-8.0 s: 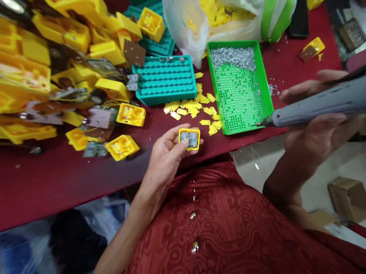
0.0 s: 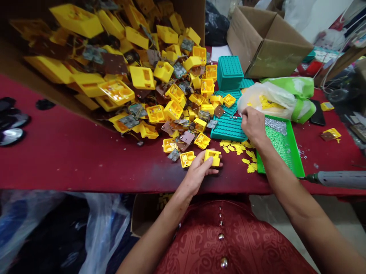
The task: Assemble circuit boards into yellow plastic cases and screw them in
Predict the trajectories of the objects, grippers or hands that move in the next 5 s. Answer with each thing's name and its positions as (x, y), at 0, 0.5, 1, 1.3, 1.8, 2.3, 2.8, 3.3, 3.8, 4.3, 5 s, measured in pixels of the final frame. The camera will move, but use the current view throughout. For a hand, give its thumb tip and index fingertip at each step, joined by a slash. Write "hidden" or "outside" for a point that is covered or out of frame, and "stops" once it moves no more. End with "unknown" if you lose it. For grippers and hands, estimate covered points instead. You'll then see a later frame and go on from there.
yellow plastic case: (212, 158) (213, 157) (219, 159) (224, 166) (225, 167) (224, 163) (222, 160) (221, 161) (216, 163) (220, 159) (222, 161)
left hand: (219, 156)/(216, 152) (216, 158)/(213, 150) (220, 161)/(217, 149) (225, 168)/(224, 156) (226, 170)/(225, 158) (225, 166)/(222, 154) (226, 163)/(224, 152) (224, 158)/(219, 153) (223, 162)/(218, 155) (221, 155)/(216, 150) (222, 163)/(220, 153)
right hand: (242, 116)/(239, 115) (237, 117)/(237, 116) (228, 144)/(228, 145) (225, 160)/(224, 161) (233, 156)/(233, 158) (231, 157)/(231, 155) (225, 159)/(228, 157) (248, 119)/(244, 120) (236, 117)/(233, 122) (234, 134)/(230, 137) (225, 160)/(223, 161)

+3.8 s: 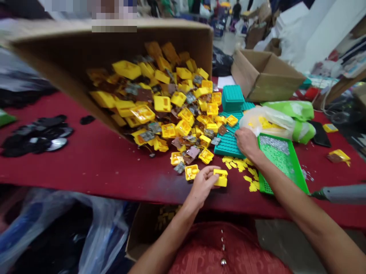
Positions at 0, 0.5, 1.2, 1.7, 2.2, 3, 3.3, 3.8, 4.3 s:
yellow plastic case: (220, 178) (224, 174) (225, 176) (230, 175) (232, 176) (223, 177) (221, 175) (226, 174) (228, 176)
small yellow battery cover: hidden hidden hidden hidden hidden hidden hidden (236, 169) (229, 173)
left hand: (226, 177)/(222, 170) (225, 169)/(220, 165) (226, 178)/(224, 168) (230, 180)/(228, 169) (235, 177)/(231, 168) (228, 179)/(223, 170) (229, 174)/(221, 167) (230, 175)/(224, 167) (227, 180)/(227, 168)
right hand: (240, 135)/(238, 140) (236, 151)/(233, 154) (228, 175)/(227, 176) (228, 177)/(235, 172) (235, 177)/(234, 176) (237, 164)/(235, 167) (236, 165)/(232, 169) (236, 167)/(233, 166) (231, 176)/(233, 175)

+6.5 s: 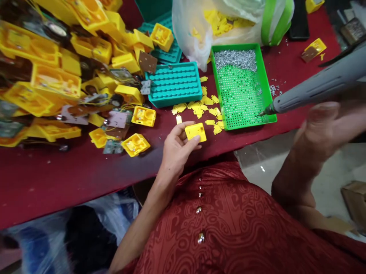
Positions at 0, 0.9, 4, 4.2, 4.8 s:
yellow plastic case: (196, 133) (197, 133) (210, 143) (203, 140) hidden
gray electric screwdriver: hidden (282, 72) hidden hidden (249, 107)
left hand: (202, 136)/(192, 125) (207, 137)/(195, 125) (210, 144)/(212, 134) (206, 141)/(204, 132) unknown

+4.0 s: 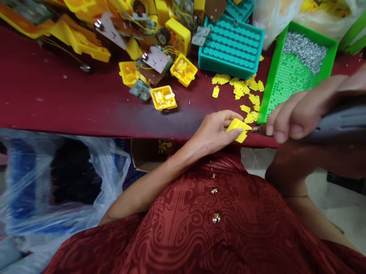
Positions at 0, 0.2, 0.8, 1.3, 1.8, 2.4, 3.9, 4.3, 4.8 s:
yellow plastic case: (238, 130) (233, 124) hidden hidden hidden hidden hidden hidden hidden
yellow plastic case: (184, 69) (184, 69) (184, 69) (184, 69) (184, 69) (181, 79) (214, 116) (212, 117) (197, 113)
small gray circuit board: hidden hidden hidden hidden hidden hidden (225, 81) (219, 84) (184, 97)
left hand: (239, 130)/(243, 122) (238, 125)/(237, 117) unknown

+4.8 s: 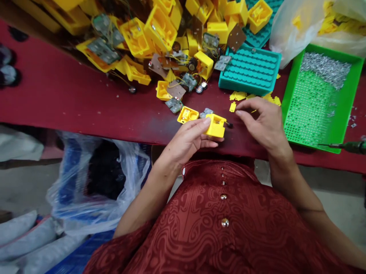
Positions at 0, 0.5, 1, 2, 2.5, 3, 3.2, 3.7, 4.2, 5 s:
yellow plastic case: (216, 126) (216, 127) (213, 123) (210, 111) (225, 124) (230, 122) (231, 123) (232, 124) (225, 124) (226, 133)
small gray circuit board: (206, 113) (214, 113) (216, 112) (220, 112) (236, 113) (232, 100) (236, 103) (241, 104) (234, 106) (240, 115)
small round wired speaker: (229, 125) (233, 127) (236, 129) (245, 113) (259, 99) (238, 125) (236, 125) (237, 127) hidden hidden
left hand: (216, 118)/(219, 123) (214, 117)/(221, 124) (227, 125)/(216, 114) (218, 106)/(213, 103) (219, 113)/(234, 121) (232, 120)/(233, 110) (235, 123)/(234, 110) (239, 125)/(237, 109) (245, 126)/(231, 112) (248, 138)/(235, 122)
right hand: (235, 111)/(232, 110) (237, 119)/(229, 119) (232, 130)/(232, 125) (244, 114)/(243, 116) (259, 102)/(263, 103) (240, 124)/(235, 124) (238, 125)/(235, 124) (239, 127)/(235, 128) (249, 127)/(238, 122) (254, 114)/(239, 117)

